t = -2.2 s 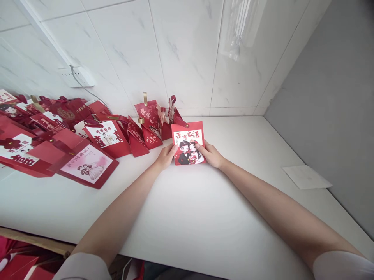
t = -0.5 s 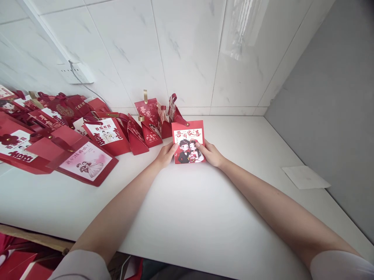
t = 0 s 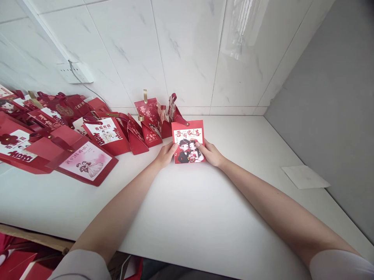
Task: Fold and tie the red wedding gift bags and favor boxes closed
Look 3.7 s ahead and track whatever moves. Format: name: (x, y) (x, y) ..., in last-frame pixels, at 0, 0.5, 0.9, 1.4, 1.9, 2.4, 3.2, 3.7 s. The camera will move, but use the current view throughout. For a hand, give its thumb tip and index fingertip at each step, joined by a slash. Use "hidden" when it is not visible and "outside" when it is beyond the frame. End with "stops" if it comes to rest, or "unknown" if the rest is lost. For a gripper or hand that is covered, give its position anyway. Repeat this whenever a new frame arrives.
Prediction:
left hand: (178, 143)/(183, 144) (178, 143)/(183, 143) (177, 143)/(182, 143) (189, 159)/(183, 136) (189, 155)/(187, 136) (190, 158)/(182, 131) (181, 146)/(179, 132) (179, 145)/(182, 132)
right hand: (196, 143)/(193, 141) (196, 143)/(193, 140) (197, 143)/(193, 140) (191, 157)/(189, 141) (190, 154)/(192, 133) (199, 143)/(202, 132) (192, 146)/(200, 128) (191, 148)/(192, 134)

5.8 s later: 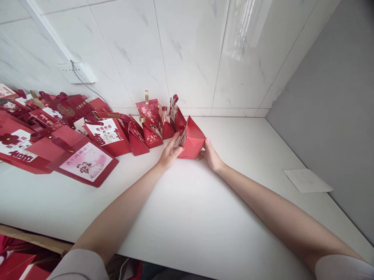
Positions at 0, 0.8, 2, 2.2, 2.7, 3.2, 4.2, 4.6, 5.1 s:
red favor box with cartoon wedding couple: (192, 141) (192, 134) (186, 146) (186, 147) (185, 152) (195, 164) (189, 165) stops
left hand: (180, 146)/(182, 134) (176, 145)/(184, 138) (179, 147)/(178, 139) (179, 149)/(178, 143) (179, 144)/(175, 135) (193, 154)/(192, 153) (187, 152)/(185, 152) (187, 152)/(187, 148) (187, 152)/(186, 153)
right hand: (205, 139)/(193, 138) (195, 149)/(195, 137) (199, 144)/(195, 143) (199, 143)/(197, 146) (199, 142)/(202, 133) (204, 137)/(200, 140) (195, 150)/(188, 150) (194, 149)/(189, 150) (196, 149)/(187, 151)

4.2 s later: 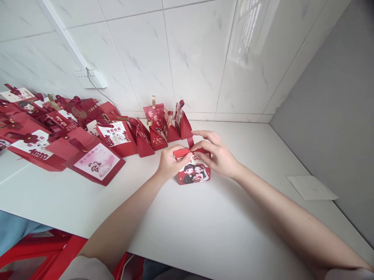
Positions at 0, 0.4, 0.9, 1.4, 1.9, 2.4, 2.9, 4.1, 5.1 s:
left hand: (191, 154)/(190, 155) (192, 155)/(191, 151) (191, 155)/(191, 155) (191, 155)/(190, 155) (194, 155)/(193, 153) (192, 154)/(191, 153) (194, 155)/(193, 155) (199, 157)/(195, 156) (198, 156)/(195, 157)
right hand: (199, 153)/(193, 153) (198, 152)/(193, 152) (200, 152)/(191, 154) (200, 153)/(190, 155) (199, 151)/(198, 152) (198, 153)/(196, 153) (200, 154)/(200, 155) (206, 144)/(201, 144) (204, 143)/(195, 145)

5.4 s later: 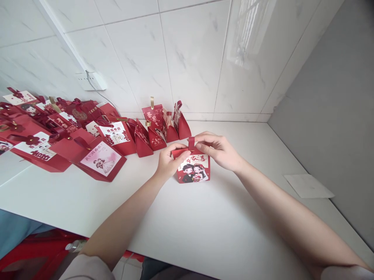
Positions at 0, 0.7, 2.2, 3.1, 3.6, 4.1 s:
red favor box with cartoon wedding couple: (193, 166) (195, 166) (196, 145) (203, 143) stops
left hand: (190, 152)/(188, 150) (190, 152)/(188, 153) (192, 162)/(189, 146) (98, 242)/(101, 226) unknown
right hand: (198, 146)/(190, 146) (199, 153)/(197, 148) (204, 148)/(203, 141) (205, 153)/(210, 142) (204, 154)/(209, 145) (204, 156)/(209, 146)

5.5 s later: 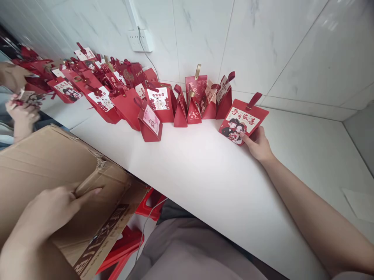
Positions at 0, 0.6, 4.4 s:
red favor box with cartoon wedding couple: (242, 123) (205, 151) hidden
large brown cardboard box: (67, 194) (89, 146) (89, 146)
left hand: (102, 189)/(81, 201) (181, 138)/(179, 129) unknown
right hand: (241, 135)/(249, 127) (232, 143)/(218, 139) unknown

